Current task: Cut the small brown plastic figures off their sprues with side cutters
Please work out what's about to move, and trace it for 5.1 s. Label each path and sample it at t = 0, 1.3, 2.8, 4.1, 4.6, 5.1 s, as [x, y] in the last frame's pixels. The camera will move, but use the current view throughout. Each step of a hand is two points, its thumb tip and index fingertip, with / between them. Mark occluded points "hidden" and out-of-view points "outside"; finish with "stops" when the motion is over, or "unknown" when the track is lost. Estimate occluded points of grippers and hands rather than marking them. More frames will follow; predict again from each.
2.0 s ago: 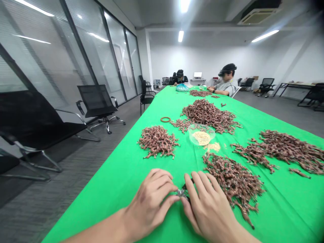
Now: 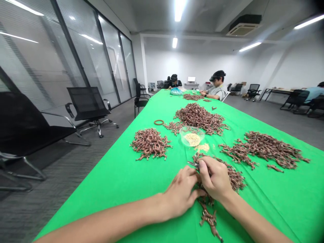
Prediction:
black-handled side cutters: [198, 167] [197, 169] [184, 192] [183, 193] stops
small brown plastic figure: hidden [180, 177] [165, 188] [165, 186] [164, 186] [163, 191]
left hand: [205, 195]/[207, 183] [189, 183]/[190, 181] [168, 199]/[174, 193] [169, 195]/[172, 191] [169, 196]/[168, 188] [169, 208]/[165, 191]
right hand: [201, 164]/[197, 166] [197, 167]/[195, 171] [179, 196]/[183, 183] [179, 195]/[181, 192] [178, 198]/[183, 184] [178, 202]/[183, 186]

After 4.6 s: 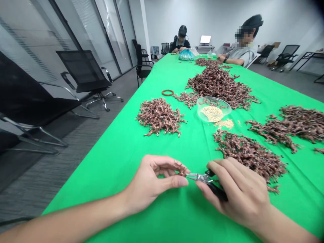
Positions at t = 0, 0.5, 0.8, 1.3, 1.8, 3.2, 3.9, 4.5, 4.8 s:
left hand: [190, 184]/[187, 172] [191, 198]/[182, 175] [193, 200]/[181, 176] [184, 165]/[188, 172] [188, 180]/[186, 172] [190, 186]/[185, 175] [190, 185]/[186, 176] [191, 186]/[187, 178] [192, 191]/[186, 177]
right hand: [200, 183]/[207, 169] [198, 186]/[208, 171] [198, 185]/[208, 173] [202, 178]/[213, 171] [202, 181]/[211, 174] [206, 180]/[208, 174] [205, 185]/[209, 178] [205, 185]/[208, 179] [200, 184]/[208, 175]

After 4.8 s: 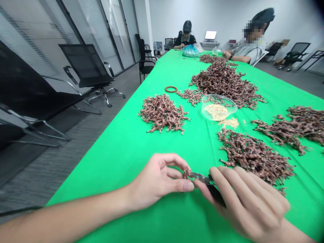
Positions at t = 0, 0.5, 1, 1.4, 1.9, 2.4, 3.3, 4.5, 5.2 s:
left hand: [196, 190]/[190, 175] [192, 181]/[190, 170] [194, 192]/[190, 175] [195, 197]/[190, 179] [196, 197]/[193, 182] [196, 198]/[192, 180] [194, 183]/[188, 171] [197, 190]/[192, 176] [196, 187]/[190, 171]
right hand: [204, 183]/[213, 175] [203, 180]/[206, 174] [206, 182]/[214, 173] [209, 187]/[214, 180] unknown

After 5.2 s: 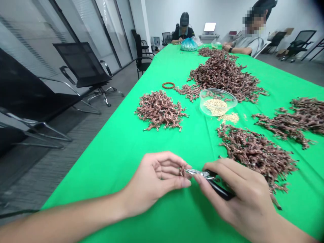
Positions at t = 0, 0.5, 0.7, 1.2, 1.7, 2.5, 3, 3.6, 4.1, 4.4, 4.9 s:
black-handled side cutters: [209, 178] [210, 173] [210, 172] [211, 172] [212, 174] [210, 177] [210, 178] [215, 171] [215, 171] [223, 167] [207, 199]
small brown plastic figure: [182, 172] [180, 166] [181, 165] [179, 164] [179, 161] [182, 165] [183, 166] [176, 158] [162, 98] hidden hidden
left hand: [193, 186]/[187, 169] [190, 175]/[181, 163] [189, 174]/[182, 163] [187, 172]/[188, 165] [187, 171]/[194, 160] [188, 176]/[197, 158] [188, 178]/[198, 157] [185, 168]/[186, 153] [171, 103]/[166, 93] [156, 54]/[149, 51] [221, 129]/[222, 124]
right hand: [201, 178]/[204, 173] [203, 174]/[205, 169] [203, 173]/[205, 168] [204, 174]/[206, 168] [206, 176]/[207, 170] [202, 177]/[202, 172] [201, 179]/[202, 176] [206, 172]/[207, 169] [206, 170]/[207, 166] [211, 167]/[211, 163] [202, 211]/[209, 192]

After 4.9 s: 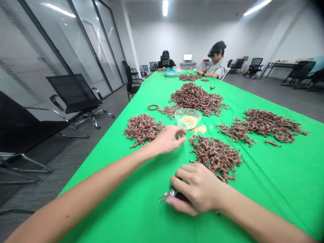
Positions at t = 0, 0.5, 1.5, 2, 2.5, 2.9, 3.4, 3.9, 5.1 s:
black-handled side cutters: [175, 194] [180, 181] [176, 181] [175, 186] [177, 183] [181, 180] [180, 179] [180, 178] [180, 172]
small brown plastic figure: hidden [192, 138] [159, 173] [164, 175] [159, 172] [160, 179] [160, 180] [161, 179] [157, 167]
left hand: [187, 140]/[188, 136] [192, 141]/[193, 140] [165, 176]/[166, 173] [166, 183]/[170, 171] [164, 177]/[167, 167] [166, 184]/[169, 177] [165, 187]/[169, 179] [165, 185]/[167, 179] [161, 172]/[166, 160]
right hand: [169, 202]/[178, 189] [175, 185]/[179, 178] [168, 188]/[171, 174] [172, 185]/[168, 178] [172, 188]/[172, 175] [177, 182]/[180, 170] [177, 182]/[180, 171] [176, 181]/[180, 173] [176, 174]/[178, 168]

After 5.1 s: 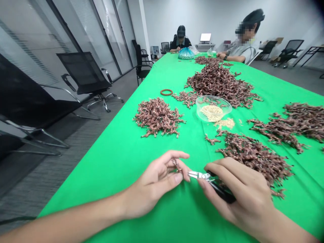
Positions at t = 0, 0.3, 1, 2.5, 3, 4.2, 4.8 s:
black-handled side cutters: [210, 179] [207, 184] [206, 190] [211, 186] [211, 184] [216, 178] [207, 197]
small brown plastic figure: [178, 167] [178, 173] [178, 179] [186, 174] [185, 173] [162, 122] hidden
left hand: [186, 176]/[190, 159] [188, 187]/[193, 167] [189, 192]/[200, 173] [190, 188]/[194, 183] [190, 187]/[197, 179] [170, 124]/[169, 126] [203, 128]/[200, 126]
right hand: [205, 181]/[206, 172] [200, 187]/[206, 176] [200, 193]/[208, 182] [203, 187]/[211, 179] [201, 183]/[204, 186] [205, 176]/[206, 177] [202, 200]/[202, 193]

